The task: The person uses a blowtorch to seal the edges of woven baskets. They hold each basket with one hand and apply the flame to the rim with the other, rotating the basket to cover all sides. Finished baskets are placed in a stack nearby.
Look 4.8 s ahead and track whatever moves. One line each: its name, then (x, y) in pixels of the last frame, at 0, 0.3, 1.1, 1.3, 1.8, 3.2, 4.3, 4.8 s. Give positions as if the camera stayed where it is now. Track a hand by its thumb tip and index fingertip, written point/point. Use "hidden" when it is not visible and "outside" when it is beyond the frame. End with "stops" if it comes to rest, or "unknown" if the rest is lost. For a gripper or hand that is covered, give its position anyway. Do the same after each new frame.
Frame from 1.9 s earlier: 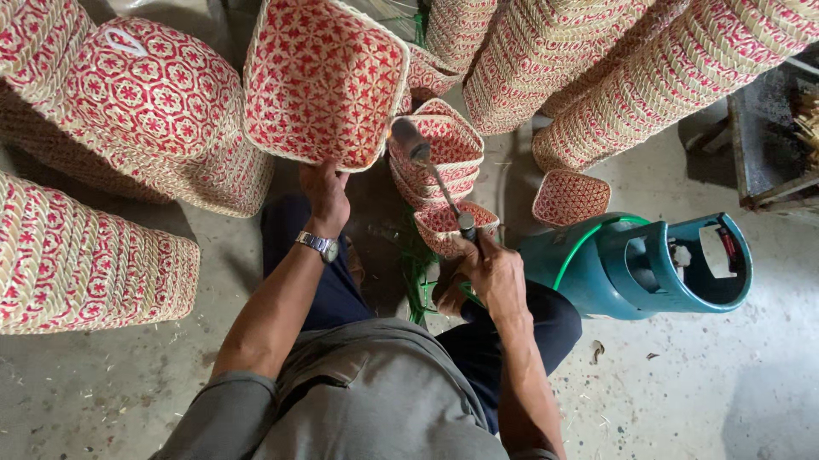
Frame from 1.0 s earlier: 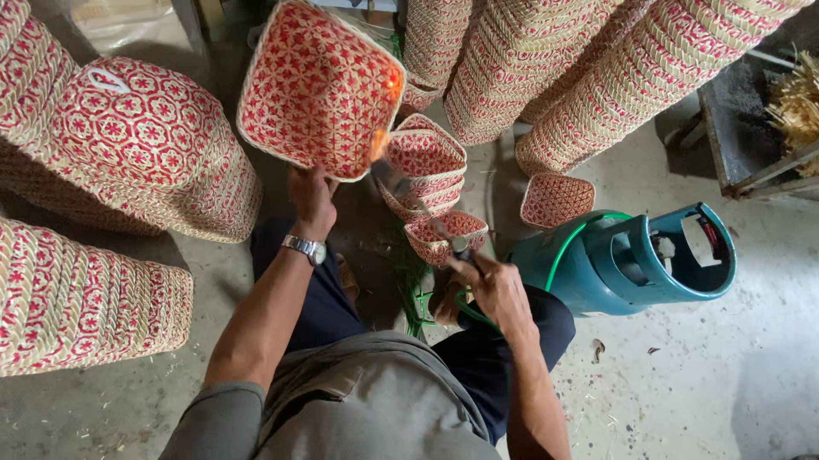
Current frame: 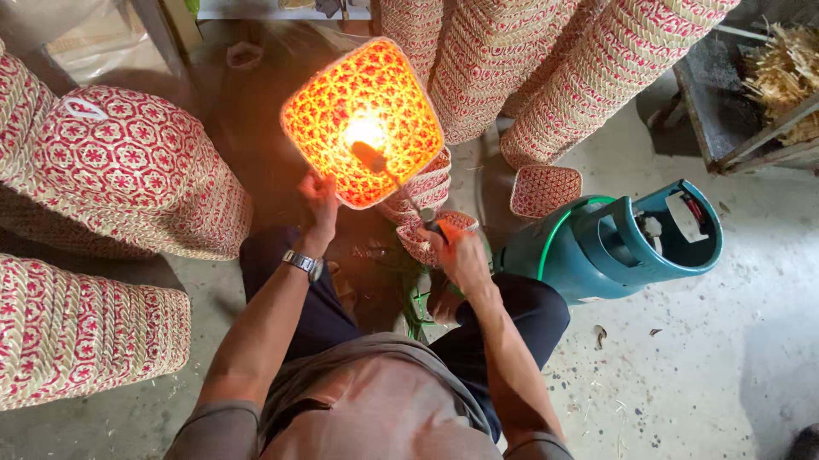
red patterned woven basket: (362, 123) (330, 104) (342, 128) (355, 144) (393, 165) (382, 177) (376, 154) (370, 151)
gas blowtorch with green hose: (407, 197) (457, 201) (464, 186) (461, 178) (408, 179) (440, 195) (452, 184) (457, 175)
left hand: (330, 174)/(333, 175) (301, 154)/(304, 165) (286, 137)/(272, 155) (300, 147)/(288, 163) (339, 165)/(332, 161) (367, 245)/(368, 240) (347, 226)/(344, 229) (355, 234)/(354, 230)
right hand: (428, 232)/(430, 225) (471, 247)/(478, 241) (481, 235)/(485, 254) (474, 225)/(478, 242) (436, 221)/(445, 215) (467, 239)/(476, 225) (474, 222)/(485, 217) (479, 220)/(487, 208)

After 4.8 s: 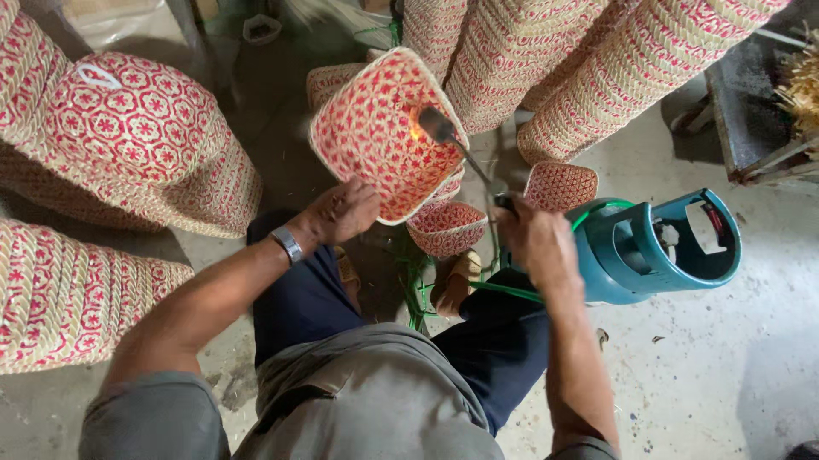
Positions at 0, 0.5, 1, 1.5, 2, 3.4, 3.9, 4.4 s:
red patterned woven basket: (388, 135) (418, 175) (412, 219) (387, 185) (376, 144) (403, 143) (379, 121) (374, 116)
gas blowtorch with green hose: (476, 166) (495, 149) (483, 170) (455, 183) (457, 183) (452, 167) (455, 164) (461, 181)
left hand: (366, 219)/(366, 215) (433, 256)/(432, 249) (350, 211)/(344, 216) (352, 220)/(357, 211) (355, 197)/(358, 187) (370, 189)/(373, 181) (364, 184)/(346, 163) (359, 179)/(338, 159)
right hand: (496, 214)/(505, 202) (474, 212)/(486, 220) (484, 234)/(492, 237) (475, 240)/(481, 232) (472, 236)/(475, 225) (469, 215)/(474, 207) (460, 216)/(470, 209) (474, 221)/(488, 226)

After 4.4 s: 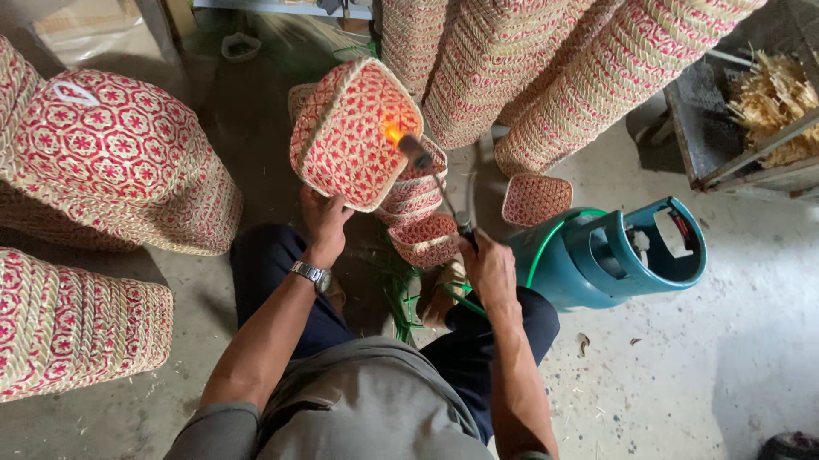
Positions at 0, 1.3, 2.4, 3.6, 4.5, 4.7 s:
red patterned woven basket: (357, 134) (372, 128) (402, 206) (334, 162) (300, 148) (293, 146)
gas blowtorch with green hose: (444, 197) (418, 189) (487, 172) (462, 204) (466, 199) (465, 197)
left hand: (343, 195)/(322, 176) (342, 189)/(340, 173) (344, 219)/(353, 225) (293, 142)/(294, 142) (224, 138)/(229, 140) (252, 163)/(237, 138)
right hand: (458, 235)/(470, 239) (435, 243)/(440, 236) (469, 229)/(477, 241) (487, 252)/(493, 266) (497, 250)/(502, 273) (498, 250)/(500, 272)

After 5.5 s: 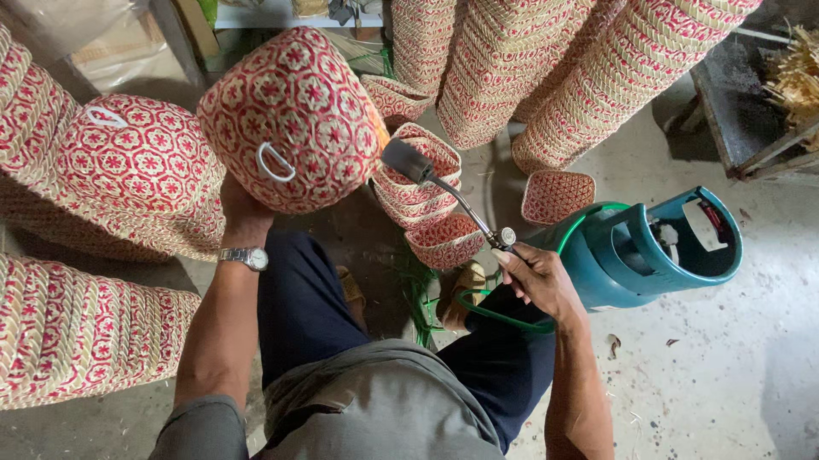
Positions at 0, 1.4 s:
left hand: (234, 159)/(252, 134) (225, 125)/(245, 110)

